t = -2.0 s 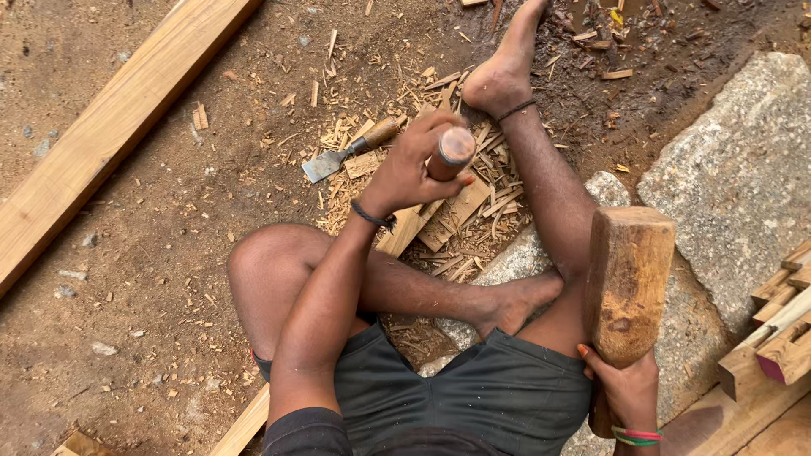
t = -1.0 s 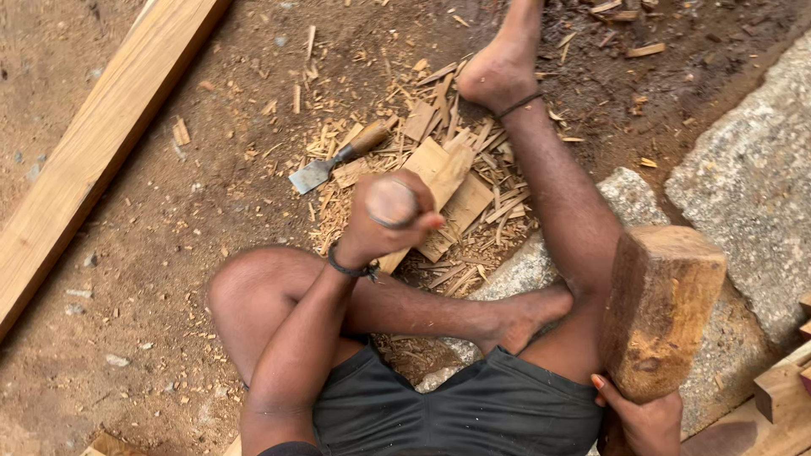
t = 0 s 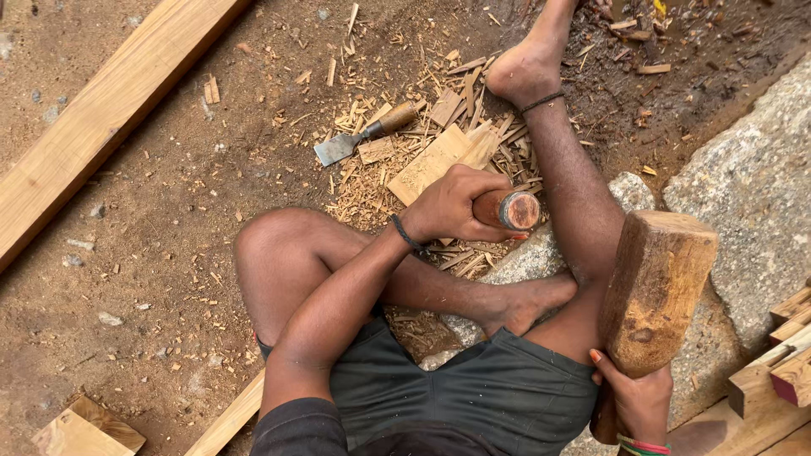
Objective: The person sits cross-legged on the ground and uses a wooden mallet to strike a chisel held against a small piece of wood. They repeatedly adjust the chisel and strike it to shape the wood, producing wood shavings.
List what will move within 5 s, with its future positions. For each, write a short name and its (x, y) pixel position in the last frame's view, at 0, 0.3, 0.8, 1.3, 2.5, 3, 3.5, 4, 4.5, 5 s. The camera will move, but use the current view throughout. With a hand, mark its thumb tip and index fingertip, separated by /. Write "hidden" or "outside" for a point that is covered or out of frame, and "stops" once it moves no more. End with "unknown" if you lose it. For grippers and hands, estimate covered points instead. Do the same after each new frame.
wooden mallet: (653, 304) (652, 308) (647, 304) (633, 306) outside outside outside (782, 159) outside (594, 254)
narrow chisel with dark handle and green band: (494, 206) (488, 209) (479, 162) (495, 205) (479, 202) (493, 195) (489, 197) (484, 190) (468, 204) (475, 209)
left hand: (516, 240)/(510, 204) (518, 243)/(507, 210) (503, 193)/(498, 176) (514, 229)/(513, 199) (505, 227)/(497, 203) (506, 226)/(497, 200) (505, 227)/(498, 203) (502, 221)/(497, 198) (490, 230)/(489, 210) (500, 221)/(490, 201)
right hand: (595, 353)/(617, 345) (594, 357)/(617, 347) (591, 352)/(620, 341) (584, 353)/(622, 339) (598, 51)/(619, 27) (557, 113)/(612, 60) (650, 121)/(663, 78) (556, 178)/(643, 102) (656, 292)/(733, 288) (551, 308)/(609, 270)

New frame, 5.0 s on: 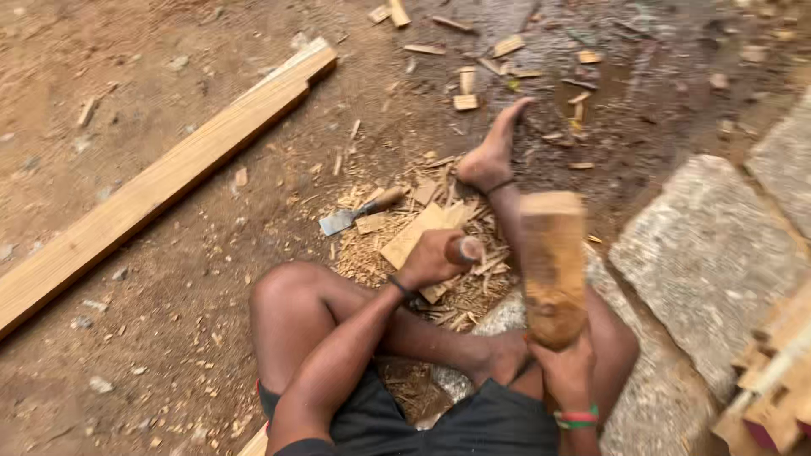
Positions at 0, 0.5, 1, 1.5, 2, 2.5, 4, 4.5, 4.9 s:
wooden mallet: (554, 279) (507, 276) (513, 293) (511, 286) (531, 287) (683, 264) (534, 255) (629, 328) (563, 316)
narrow chisel with dark handle and green band: (456, 252) (400, 173) (429, 174) (419, 195) (440, 199) (465, 227) (442, 278) (458, 262) (449, 231)
left hand: (477, 259)/(468, 246) (393, 190)/(386, 174) (425, 249)/(424, 224) (427, 235)/(421, 229) (461, 262)/(445, 247) (493, 259)/(483, 244) (466, 285)/(459, 269) (474, 263)/(461, 251) (483, 247)/(472, 229)
right hand: (528, 330)/(568, 291) (486, 327)/(487, 321) (487, 339)/(488, 333) (484, 338)/(486, 333) (498, 339)/(499, 332) (551, 285)/(579, 252) (561, 318)/(601, 258) (584, 380)/(637, 359) (556, 372)/(603, 335)

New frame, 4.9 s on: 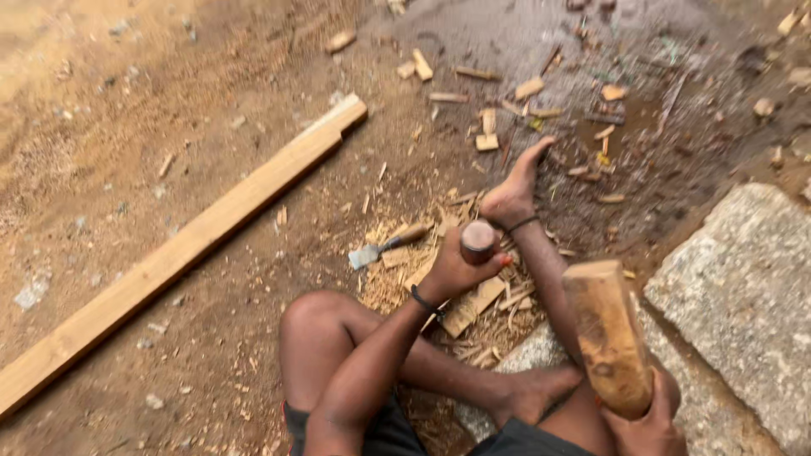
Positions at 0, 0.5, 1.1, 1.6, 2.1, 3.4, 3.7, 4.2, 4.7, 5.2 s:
wooden mallet: (611, 345) (617, 349) (612, 350) (613, 349) (585, 339) (601, 340) (603, 339) (649, 357) (554, 299) (715, 336)
narrow chisel with dark handle and green band: (474, 247) (310, 272) (354, 226) stops
wide chisel with light wooden handle: (388, 244) (388, 244) (413, 224) (442, 218) (465, 221) (519, 272) (522, 274) (523, 279) (510, 260) (496, 240)
left hand: (513, 264)/(503, 247) (376, 265)/(371, 256) (421, 226)/(412, 211) (443, 237)/(439, 218) (486, 241)/(477, 224) (533, 298)/(545, 274) (536, 295)/(548, 275) (535, 296)/(542, 282) (523, 299)/(537, 277) (520, 259)/(509, 249)
right hand: (601, 404)/(656, 368) (617, 403)/(668, 364) (613, 416)/(663, 366) (612, 414)/(662, 370) (596, 409)/(648, 366) (604, 407)/(658, 369) (606, 403)/(660, 368) (624, 401)/(691, 391) (585, 371)/(627, 337) (614, 371)/(670, 369)

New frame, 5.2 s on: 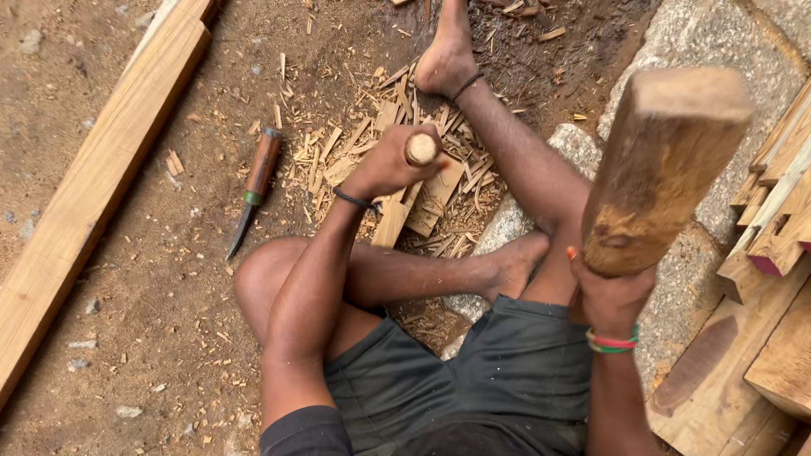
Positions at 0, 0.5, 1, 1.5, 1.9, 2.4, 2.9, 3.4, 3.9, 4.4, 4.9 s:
wooden mallet: (653, 184) (601, 184) (477, 178) (496, 199) (564, 231) (615, 222) (652, 209) (652, 203) (648, 204) (640, 196) (647, 206)
wide chisel with light wooden handle: (417, 157) (449, 182) (432, 174) (415, 165) (402, 158) (354, 103) (411, 152) (392, 138) (400, 166) (408, 164) (395, 158)
left hand: (449, 168)/(435, 161) (470, 192)/(467, 175) (463, 193)/(466, 173) (461, 205)/(467, 170) (424, 166)/(414, 159) (384, 109)/(359, 66) (420, 168)/(411, 138) (421, 136)/(405, 130) (433, 163)/(420, 160) (441, 161)/(428, 157) (430, 154)/(416, 145)
right hand: (567, 250)/(617, 230) (543, 251)/(592, 225) (522, 234)/(561, 178) (525, 261)/(568, 206) (561, 282)/(601, 240) (584, 286)/(593, 280) (616, 273)/(622, 256) (614, 264)/(615, 251) (612, 266)/(614, 257) (607, 263)/(611, 253) (614, 271)/(621, 263)

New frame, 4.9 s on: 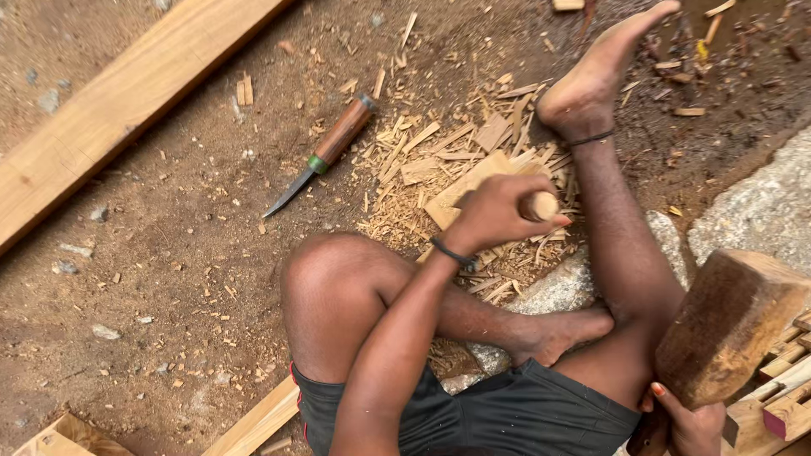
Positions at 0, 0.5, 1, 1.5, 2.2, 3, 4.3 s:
wooden mallet: (722, 339) (721, 333) (725, 334) (714, 323) (705, 327) (704, 322) (684, 319)
wide chisel with light wooden handle: (517, 204) (522, 190) (503, 198) (521, 204) (494, 202) (518, 204) (515, 179)
left hand: (564, 224)/(547, 200) (564, 207)/(545, 195) (543, 204)/(527, 201) (560, 211)/(543, 206) (527, 203)/(513, 203) (558, 210)/(540, 207) (553, 184)/(536, 187)

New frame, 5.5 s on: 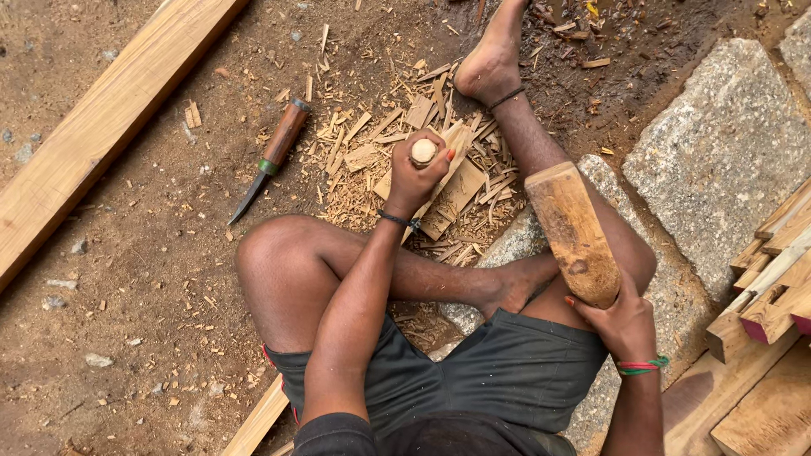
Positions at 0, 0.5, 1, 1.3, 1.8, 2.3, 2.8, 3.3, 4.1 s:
wooden mallet: (577, 241) (598, 217) (547, 143) (516, 127) (615, 111) (536, 148) (499, 164) (490, 171) (579, 148)
wide chisel with light wooden handle: (423, 157) (430, 154) (430, 159) (437, 155) (450, 176) (445, 180) (442, 181) (448, 184) (455, 189)
left hand: (449, 149)/(443, 155) (459, 151)/(451, 155) (460, 153)/(452, 157) (463, 161)/(455, 154) (481, 184)/(468, 176) (477, 190)/(467, 178) (471, 195)/(468, 170) (473, 196)/(476, 166) (481, 212)/(478, 191)
right hand: (569, 299)/(608, 263) (572, 282)/(622, 242) (551, 228)/(622, 161) (543, 211)/(596, 148) (594, 206)/(683, 159) (560, 216)/(623, 162) (540, 228)/(590, 173) (539, 227)/(579, 168) (550, 229)/(602, 195)

